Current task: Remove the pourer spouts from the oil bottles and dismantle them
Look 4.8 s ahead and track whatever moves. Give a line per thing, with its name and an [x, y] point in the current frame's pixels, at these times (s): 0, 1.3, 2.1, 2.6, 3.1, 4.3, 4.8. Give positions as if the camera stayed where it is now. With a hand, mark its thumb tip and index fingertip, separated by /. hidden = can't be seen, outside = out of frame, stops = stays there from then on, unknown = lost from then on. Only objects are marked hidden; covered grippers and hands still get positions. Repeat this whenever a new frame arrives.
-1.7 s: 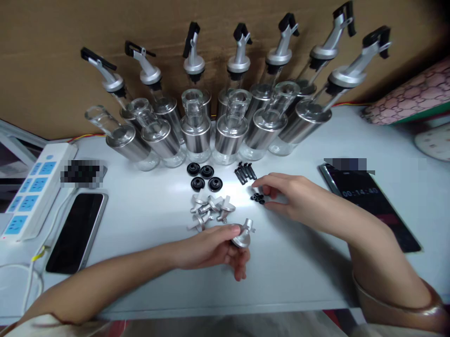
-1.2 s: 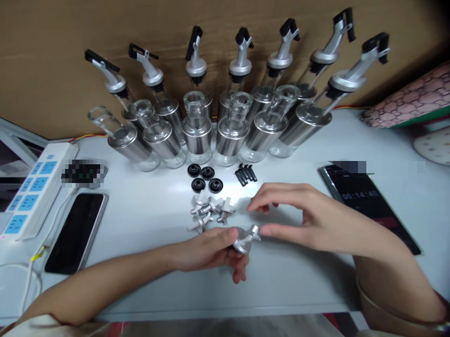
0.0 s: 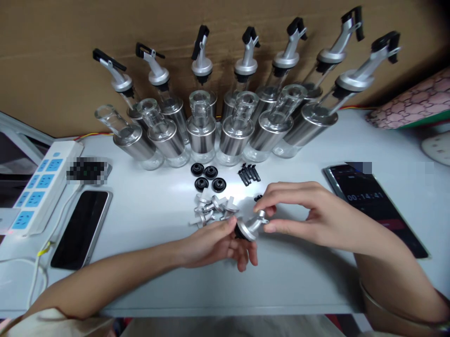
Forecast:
silver spout body: [251, 226] [251, 218] [250, 218] [252, 220] [252, 219] [243, 219] [245, 219]
left hand: [233, 211]/[253, 251] [240, 235]/[248, 237] [242, 238]/[244, 241] [246, 242]/[243, 247] [245, 232]/[256, 247] [235, 222]/[233, 246] [236, 221]/[238, 247]
right hand: [260, 229]/[255, 220] [258, 214]/[249, 209] [257, 213]/[248, 210] [260, 215]/[251, 212] [258, 214]/[249, 210] [250, 214]/[241, 214] [251, 217]/[245, 215]

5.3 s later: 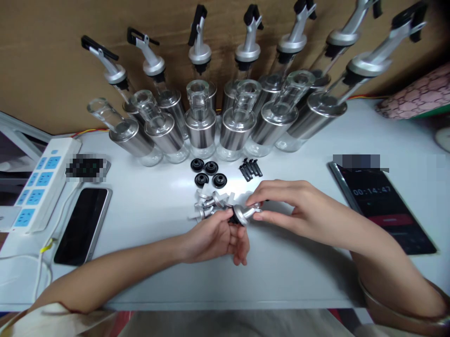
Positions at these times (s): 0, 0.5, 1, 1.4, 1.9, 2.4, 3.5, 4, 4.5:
silver spout body: [245, 214] [248, 218] [253, 226] [254, 228] [257, 228] [253, 225] [250, 218] stops
round black stopper: [234, 218] [240, 227] [242, 227] [242, 229] [246, 229] [240, 229] [238, 220] [238, 222] [238, 225]
left hand: [233, 208]/[236, 243] [243, 217]/[248, 244] [243, 220]/[242, 250] [245, 223]/[235, 249] [248, 230]/[236, 253] [246, 222]/[225, 243] [239, 208]/[241, 243] [239, 208]/[235, 242] [245, 220]/[229, 242]
right hand: [252, 214]/[245, 212] [254, 216]/[248, 216] [256, 231]/[257, 232] [252, 226]/[277, 238] [258, 225]/[292, 239] [264, 206]/[276, 224] [258, 224]/[259, 219] [258, 221]/[247, 216] [255, 217]/[245, 218]

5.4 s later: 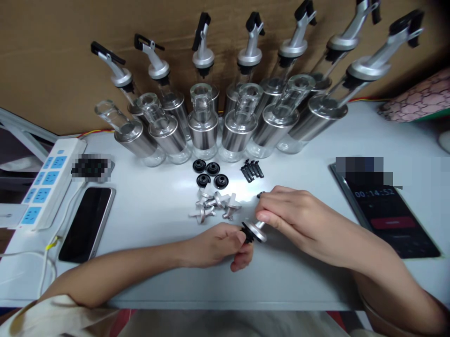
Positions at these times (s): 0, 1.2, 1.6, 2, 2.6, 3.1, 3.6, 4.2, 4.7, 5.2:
silver spout body: [257, 229] [256, 220] [251, 220] [250, 218] [258, 227] [252, 227] [249, 218] [253, 230] [282, 211] [259, 202]
round black stopper: [247, 235] [245, 228] [242, 228] [241, 226] [250, 231] [240, 231] [238, 226] [241, 235] [220, 236] [187, 175]
left hand: [250, 232]/[236, 258] [245, 221]/[251, 245] [246, 223]/[243, 246] [243, 217]/[239, 244] [250, 229]/[247, 249] [244, 225]/[230, 244] [236, 215]/[224, 238] [242, 229]/[231, 252] [215, 246]/[195, 246] [184, 178]/[178, 179]
right hand: [255, 214]/[275, 230] [259, 220]/[255, 218] [254, 217]/[252, 221] [255, 218]/[263, 219] [256, 208]/[282, 229] [261, 217]/[263, 225] [255, 217]/[253, 211] [257, 213]/[287, 236] [293, 192]/[317, 221] [274, 193]/[290, 216]

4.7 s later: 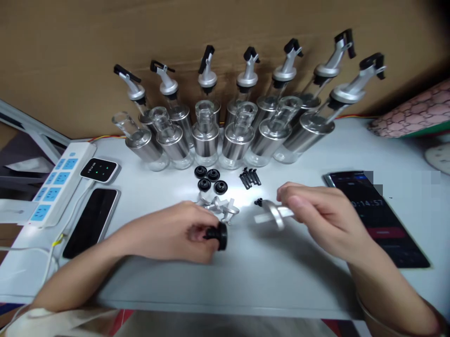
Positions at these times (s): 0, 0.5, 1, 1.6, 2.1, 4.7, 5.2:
silver spout body: [275, 214] [255, 206] [223, 232] [218, 220] [219, 228] [212, 223] [212, 223]
round black stopper: [219, 236] [190, 179] stops
glass oil bottle with steel sleeve: [307, 135] [307, 135] [307, 135] [307, 135] [307, 135] [292, 252] [257, 255]
silver pourer spout with black lever: [356, 85] [356, 85] [356, 85] [356, 85] [356, 85] hidden [264, 195]
pile of silver spout bodies: [217, 207] [217, 207] [211, 206] [225, 202] [224, 212] [209, 207] [209, 207]
left hand: [213, 245]/[196, 245] [186, 182]/[181, 183] [201, 225]/[191, 191] [220, 241]/[217, 197] [214, 239]/[221, 203] [257, 302]/[241, 218] outside/[265, 260]
right hand: [283, 197]/[306, 225] [268, 198]/[282, 220] [236, 228]/[236, 232] [229, 220]/[240, 192] [233, 225]/[231, 208] unknown

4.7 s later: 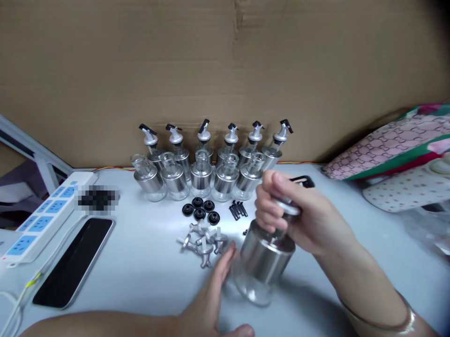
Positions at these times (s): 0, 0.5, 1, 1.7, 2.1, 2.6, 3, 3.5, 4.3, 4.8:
glass oil bottle with steel sleeve: [264, 258] [247, 281] [247, 278] [240, 286] [243, 287] [242, 288] [244, 285] [241, 287] [242, 289] [264, 303]
silver pourer spout with black lever: [290, 198] [245, 219] [250, 214] [245, 211] [250, 213] [249, 217] [245, 213] [245, 213] [289, 198] [303, 249]
left hand: outside/[232, 247] outside/[256, 291] outside/[261, 300] outside/[260, 323] outside/[266, 316] outside/[262, 314] outside/[265, 315] outside/[263, 307] outside/[262, 307] outside/[275, 308]
right hand: [269, 174]/[278, 202] [228, 203]/[241, 219] [238, 179]/[247, 204] [240, 176]/[245, 209] [250, 176]/[253, 207] [259, 187]/[253, 217] [226, 188]/[242, 208] [238, 188]/[244, 202] [268, 174]/[269, 193] [284, 223]/[300, 242]

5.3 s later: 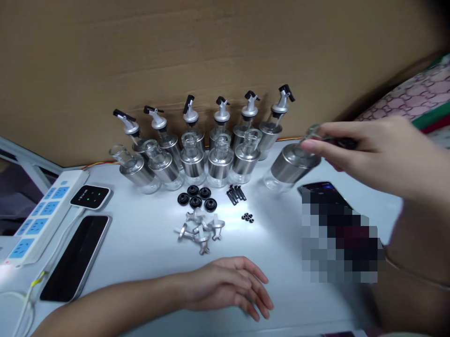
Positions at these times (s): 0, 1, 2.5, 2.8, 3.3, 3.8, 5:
glass oil bottle with steel sleeve: [292, 164] [275, 154] [266, 160] stops
silver pourer spout with black lever: [343, 143] [317, 139] [229, 233] [229, 243] [228, 246] [230, 245] [230, 250]
left hand: [252, 289]/[263, 283] [245, 286]/[261, 281] [221, 244]/[242, 267] [220, 241]/[239, 270] [243, 265]/[238, 278] [246, 271]/[237, 280] [237, 290]/[216, 276]
right hand: [295, 149]/[315, 157] [295, 134]/[288, 127] [225, 233]/[232, 223] [230, 239]/[229, 223] [226, 262]/[228, 231] [220, 251]/[225, 238] [215, 254]/[244, 246]

